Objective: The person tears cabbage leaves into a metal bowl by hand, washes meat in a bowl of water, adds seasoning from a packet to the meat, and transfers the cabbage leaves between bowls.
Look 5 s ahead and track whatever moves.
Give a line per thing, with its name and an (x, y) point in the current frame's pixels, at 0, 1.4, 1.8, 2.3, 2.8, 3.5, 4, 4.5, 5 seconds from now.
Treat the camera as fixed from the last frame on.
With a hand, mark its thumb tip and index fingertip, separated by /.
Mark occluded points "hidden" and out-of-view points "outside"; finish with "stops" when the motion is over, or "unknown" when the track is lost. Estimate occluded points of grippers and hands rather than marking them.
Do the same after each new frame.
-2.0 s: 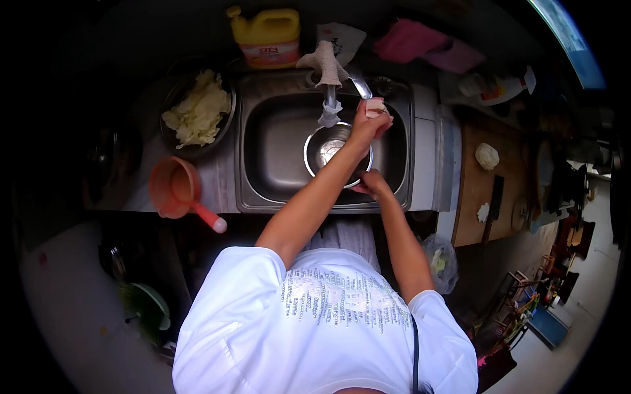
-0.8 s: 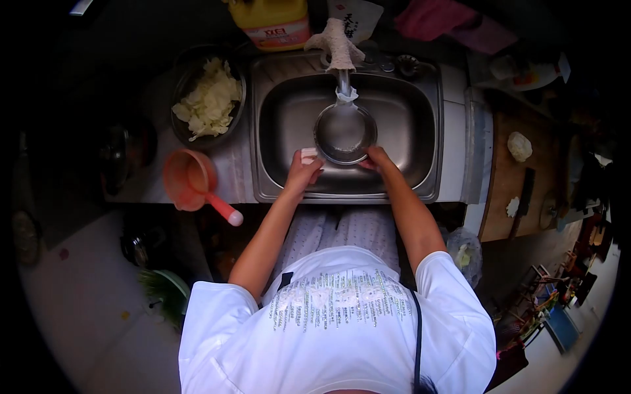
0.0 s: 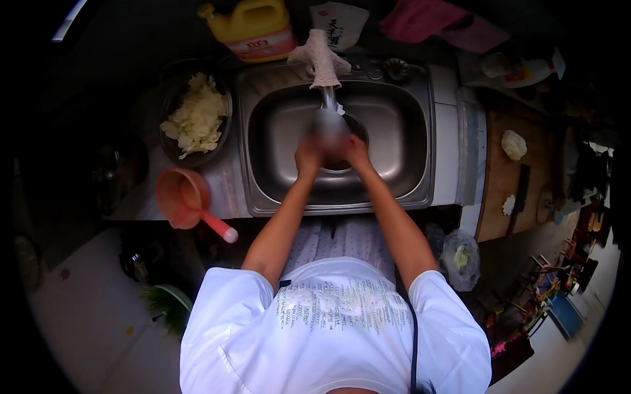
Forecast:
white and blue seasoning packet: (338, 26) (338, 26) (338, 26) (338, 26) (338, 26) (338, 26) (347, 9) (425, 149) (419, 182)
left hand: (319, 142)/(318, 142) (304, 169)/(304, 161) (312, 166)/(312, 161) (312, 162)/(309, 161) (316, 162)/(310, 161) (307, 171)/(305, 170) (319, 177)/(320, 172) (389, 197)/(380, 147) (391, 210)/(388, 177)
right hand: (339, 141)/(338, 141) (352, 145)/(352, 138) (329, 144)/(330, 136) (354, 134)/(361, 131) (366, 137)/(369, 136) (355, 32)/(361, 33) (364, 13)/(372, 19) (457, 147)/(449, 146) (413, 199)/(419, 177)

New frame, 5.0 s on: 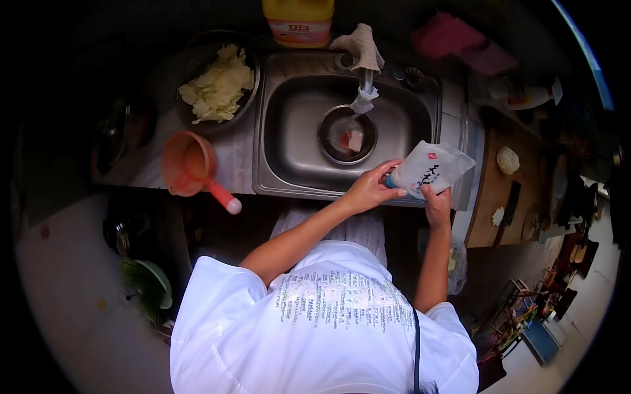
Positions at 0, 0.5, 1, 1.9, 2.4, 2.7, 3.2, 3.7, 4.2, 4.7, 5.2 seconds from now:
left hand: (403, 192)/(402, 164) (359, 176)/(360, 165) (354, 145)/(351, 128) (352, 175)/(350, 175) (345, 182)/(346, 176) (343, 188)/(345, 181) (347, 196)/(349, 188) (349, 198)/(352, 190) (350, 191)/(353, 183) (349, 187)/(351, 179) (351, 187)/(353, 178)
right hand: (423, 185)/(428, 168) (430, 187)/(440, 175) (426, 189)/(437, 177) (425, 187)/(437, 174) (424, 188)/(435, 174) (423, 188)/(435, 176) (421, 188)/(432, 176) (422, 187)/(432, 175) (422, 184)/(432, 173) (421, 178)/(430, 168) (422, 176)/(430, 166)

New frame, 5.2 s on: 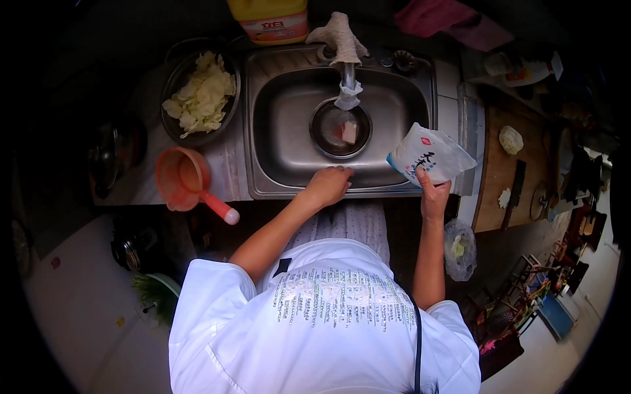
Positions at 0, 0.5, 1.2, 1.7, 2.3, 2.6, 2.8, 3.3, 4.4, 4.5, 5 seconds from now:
piece of raw pork: (348, 133) (348, 133) (348, 133) (348, 133) (341, 124) stops
white and blue seasoning packet: (430, 157) (434, 158) (435, 160) (433, 161) (423, 164) (396, 160) (379, 159) (369, 155) (368, 150) stops
left hand: (348, 184)/(349, 174) (368, 169)/(376, 146) (387, 116)/(396, 90) (384, 125)/(392, 103) (348, 135)/(351, 126) (354, 140)/(358, 137) (348, 144)/(359, 145) (342, 139)/(356, 138) (363, 145)/(365, 142) (359, 141)/(364, 141) (353, 131)/(360, 132)
right hand: (420, 169)/(428, 157) (423, 170)/(433, 157) (425, 172)/(437, 158) (422, 173)/(433, 160) (414, 176)/(418, 167) (396, 167)/(398, 166) (383, 161)/(387, 161) (372, 153)/(377, 155) (375, 143)/(377, 147) stops

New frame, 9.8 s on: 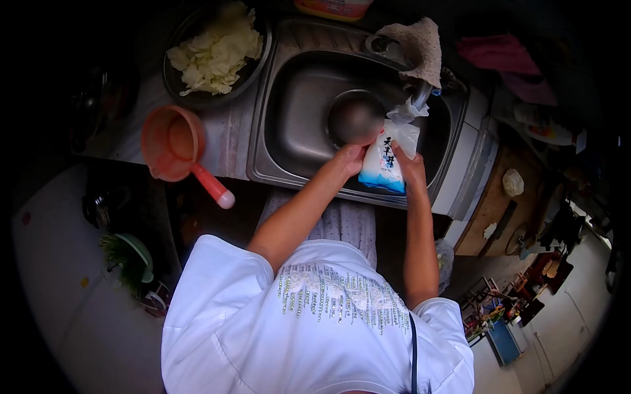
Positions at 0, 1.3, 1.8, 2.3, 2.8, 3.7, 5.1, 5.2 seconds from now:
left hand: (376, 130)/(383, 130) (380, 131)/(388, 135) (367, 135)/(376, 141) (361, 133)/(370, 139) (369, 136)/(375, 140) (378, 136)/(381, 139) (380, 133)/(389, 136) (374, 135)/(386, 143)

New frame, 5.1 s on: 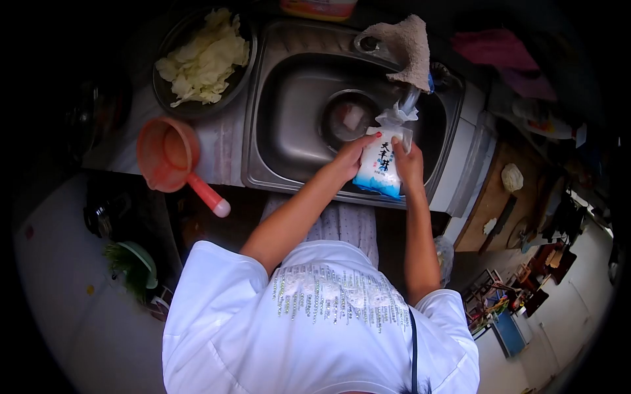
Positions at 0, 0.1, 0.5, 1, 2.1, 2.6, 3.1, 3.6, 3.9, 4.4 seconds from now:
white and blue seasoning packet: (382, 163) (382, 166) (369, 169) (382, 169) (384, 161) (372, 153) (375, 180) (370, 183) (367, 185) (376, 184)
left hand: (374, 135)/(383, 137) (367, 138)/(380, 144) (348, 151)/(359, 153) (368, 150)/(377, 147) (378, 133)/(384, 134) (353, 132)/(364, 136) (359, 156)/(369, 160) (351, 160)/(359, 162) (353, 156)/(360, 158) (368, 167)/(375, 169)
right hand: (394, 141)/(393, 142) (394, 145)/(393, 146) (381, 149)/(379, 150) (392, 149)/(390, 151) (400, 139)/(402, 137) (389, 131)/(388, 133) (386, 155)/(388, 153) (379, 160)/(380, 155) (380, 161)/(380, 160) (390, 160)/(389, 160)

